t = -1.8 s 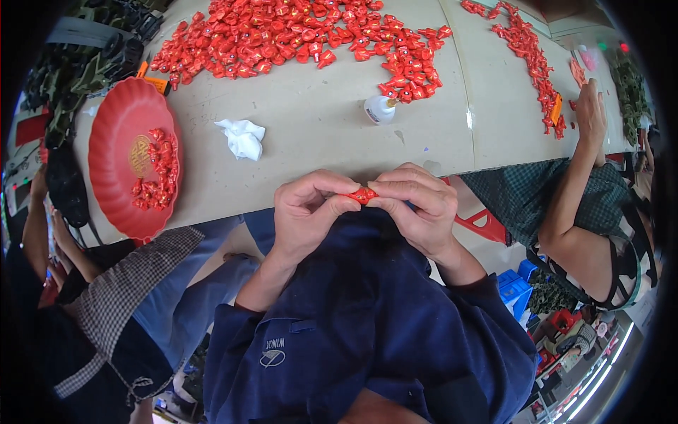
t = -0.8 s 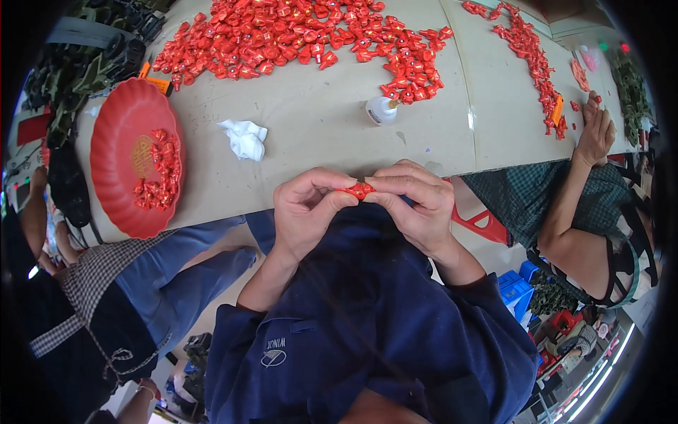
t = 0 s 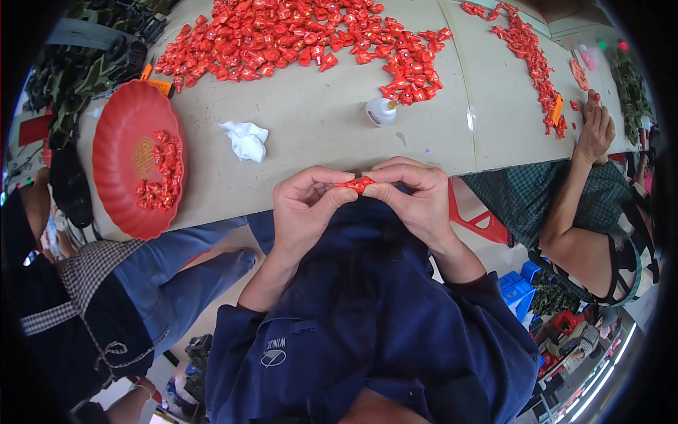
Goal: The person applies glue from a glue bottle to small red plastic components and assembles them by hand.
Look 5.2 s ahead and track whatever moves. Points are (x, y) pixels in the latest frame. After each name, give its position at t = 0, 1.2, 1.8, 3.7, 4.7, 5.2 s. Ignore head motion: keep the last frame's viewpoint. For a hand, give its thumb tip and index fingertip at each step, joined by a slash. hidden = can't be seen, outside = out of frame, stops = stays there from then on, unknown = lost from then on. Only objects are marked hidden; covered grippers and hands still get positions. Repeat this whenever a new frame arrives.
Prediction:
small red plastic figurine: (358, 184) (304, 173) (341, 183) (349, 186) (342, 182) (340, 177)
left hand: (350, 192)/(349, 177) (294, 180)/(296, 160) (332, 187)/(335, 169) (340, 189)/(343, 177) (334, 184)/(334, 163) (328, 180)/(325, 161)
right hand: (369, 188)/(365, 178) (385, 154)/(398, 127) (358, 190)/(357, 175) unknown

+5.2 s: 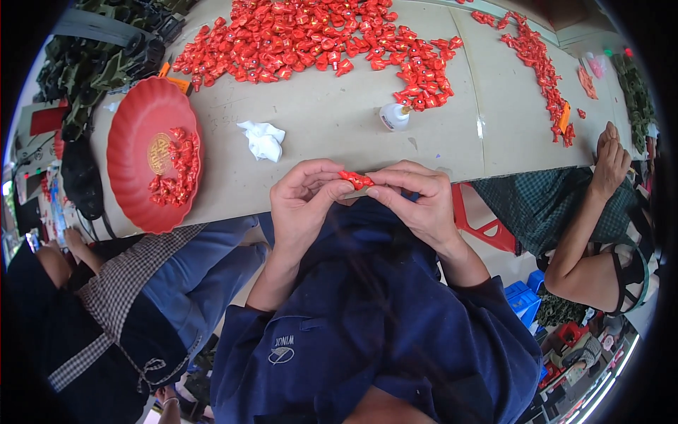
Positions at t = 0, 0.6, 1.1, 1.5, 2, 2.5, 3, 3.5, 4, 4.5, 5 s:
small red plastic figurine: (356, 179) (353, 182) (345, 186) (343, 187) (340, 195) (314, 190) (318, 189) (322, 190) (324, 190) (324, 190) (300, 183)
left hand: (344, 183)/(341, 164) (357, 197)/(347, 156) (346, 195)/(341, 163) (340, 191)/(339, 164) (339, 203)/(337, 175) (319, 197)/(306, 169) (322, 197)/(309, 169) (322, 196)/(309, 171) (322, 194)/(311, 171) (322, 194)/(312, 170) (315, 190)/(283, 172)
right hand: (374, 192)/(370, 177) (371, 198)/(366, 182) (393, 151)/(422, 102) (383, 144)/(405, 99) (384, 137)/(402, 100) (392, 127)/(402, 102) stops

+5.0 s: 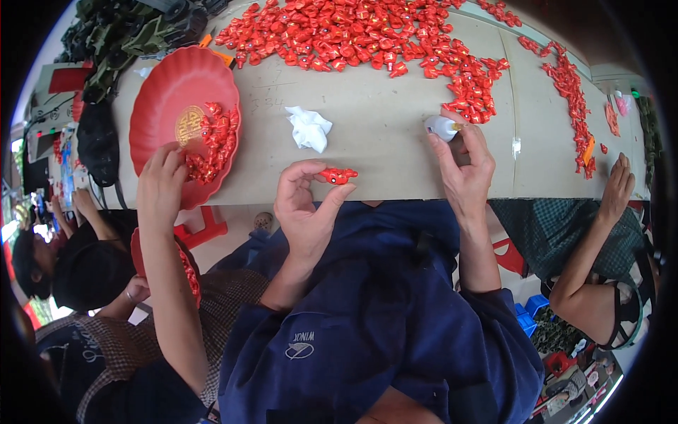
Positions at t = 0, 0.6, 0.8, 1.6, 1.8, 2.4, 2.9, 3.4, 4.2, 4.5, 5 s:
small red plastic figurine: (338, 176) (332, 167) (355, 163) hidden hidden hidden (348, 161) (348, 161) (348, 161) (367, 168) (383, 183)
white glue bottle with yellow nozzle: (442, 128) (442, 128) (442, 128) (414, 189) (402, 196) (406, 217) (419, 226) (412, 214) (440, 191) (441, 180) (436, 176)
crumpled white tissue: (309, 128) (309, 128) (309, 128) (353, 150) (381, 160) (382, 184) (229, 149) (380, 175) (284, 90) stops
left hand: (352, 185)/(323, 163) (343, 177)/(319, 162) (357, 168)/(343, 158) (341, 164)/(332, 140) (366, 176)/(362, 154) (371, 195)/(374, 174) (230, 170)/(232, 134) (365, 184)/(369, 161) (351, 173)/(341, 145) (354, 167)/(361, 145) (366, 182)/(384, 163)
right hand: (434, 138)/(446, 115) (433, 137)/(445, 115) (433, 137)/(446, 115) (403, 199)/(409, 167) (392, 210)/(395, 175) (402, 229)/(393, 200) (413, 241)/(395, 217) (410, 226)/(392, 205) (433, 203)/(421, 172) (433, 191)/(421, 161) (421, 185)/(420, 153)

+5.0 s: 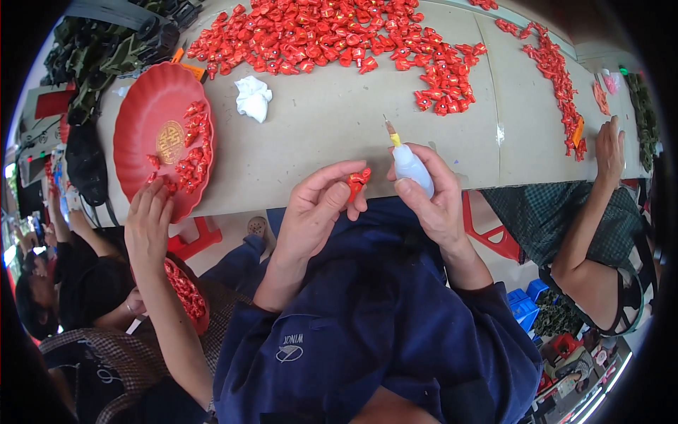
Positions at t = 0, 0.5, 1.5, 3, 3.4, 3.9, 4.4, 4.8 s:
small red plastic figurine: (357, 183) (365, 189) (354, 173) (363, 177) (360, 177) (352, 185) (330, 185) (283, 190)
white glue bottle with yellow nozzle: (412, 172) (406, 173) (439, 199) (434, 197) (445, 193) (457, 180) (428, 162) (310, 113)
left hand: (340, 184)/(359, 162) (365, 199)/(358, 163) (356, 181)/(351, 139) (364, 186)/(368, 147) (361, 186)/(367, 153) (351, 193)/(360, 161) (331, 193)/(337, 159) (290, 197)/(289, 164)
right hand: (397, 182)/(395, 149) (384, 181)/(386, 156) (414, 209)/(430, 174) (418, 204)/(423, 178) (425, 201)/(431, 175) (451, 184)/(438, 162) (413, 173)/(414, 145) (298, 117)/(300, 100)

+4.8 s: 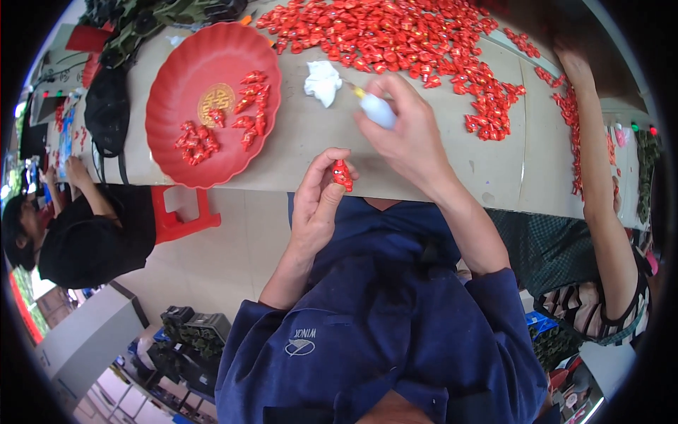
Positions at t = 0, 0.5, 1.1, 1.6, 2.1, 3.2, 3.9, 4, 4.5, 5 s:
small red plastic figurine: (341, 175) (340, 172) (354, 171) (352, 167) hidden hidden hidden hidden hidden hidden
white glue bottle with yellow nozzle: (377, 110) (407, 148) (447, 148) (464, 163) (462, 162) (482, 168) (498, 172) (498, 171) (503, 172) (487, 196)
crumpled white tissue: (322, 83) (353, 142) (416, 134) (422, 141) (422, 141) (410, 114) stops
small rounded red plastic part: hidden hidden hidden hidden hidden hidden hidden hidden (479, 55) (410, 161)
left hand: (344, 183)/(346, 153) (341, 178)/(338, 151) (356, 180)/(358, 143) (355, 176)/(351, 138) (257, 140)/(238, 112) (397, 140)/(401, 109) (470, 25)/(472, 23) (471, 46)/(476, 44) (484, 67)/(497, 63) (396, 162)/(409, 143)
right hand: (365, 111)/(371, 95) (363, 157)/(370, 140) (415, 150)/(426, 140) (430, 162)/(446, 143) (436, 155)/(449, 144) (468, 171)/(477, 151) (488, 170)/(494, 151) (490, 169)/(495, 152) (492, 171)/(497, 152) (469, 203)/(481, 174)

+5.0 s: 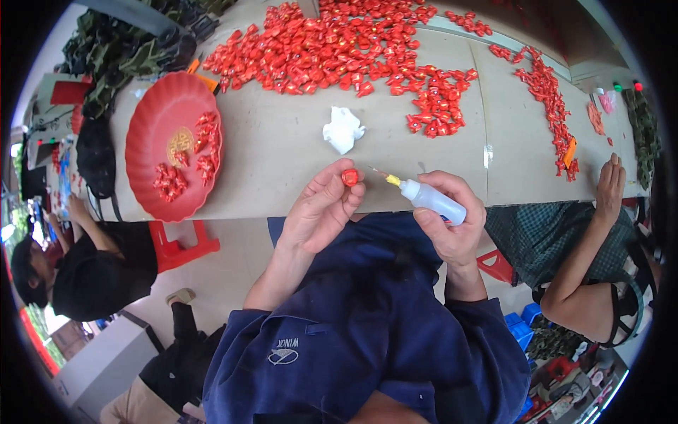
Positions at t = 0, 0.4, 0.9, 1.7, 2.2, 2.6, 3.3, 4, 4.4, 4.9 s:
white glue bottle with yellow nozzle: (434, 201) (410, 205) (406, 202) (408, 201) (411, 202) (410, 205) (411, 203) (420, 199) (419, 161) (386, 136)
left hand: (334, 181)/(346, 160) (327, 180)/(339, 163) (331, 179)/(344, 166) (334, 180)/(346, 166) (332, 179)/(337, 166) (332, 178)/(337, 165) (338, 178)/(354, 168) (336, 174)/(354, 168) (325, 181)/(340, 170) (329, 182)/(342, 173)
right hand: (413, 211)/(425, 178) (388, 218)/(401, 182) (386, 213)/(396, 179) (390, 210)/(400, 178) (391, 211)/(404, 178) (389, 215)/(402, 183) (395, 210)/(402, 182) (401, 207)/(413, 177) (404, 169)/(413, 142) (414, 134)/(419, 117)

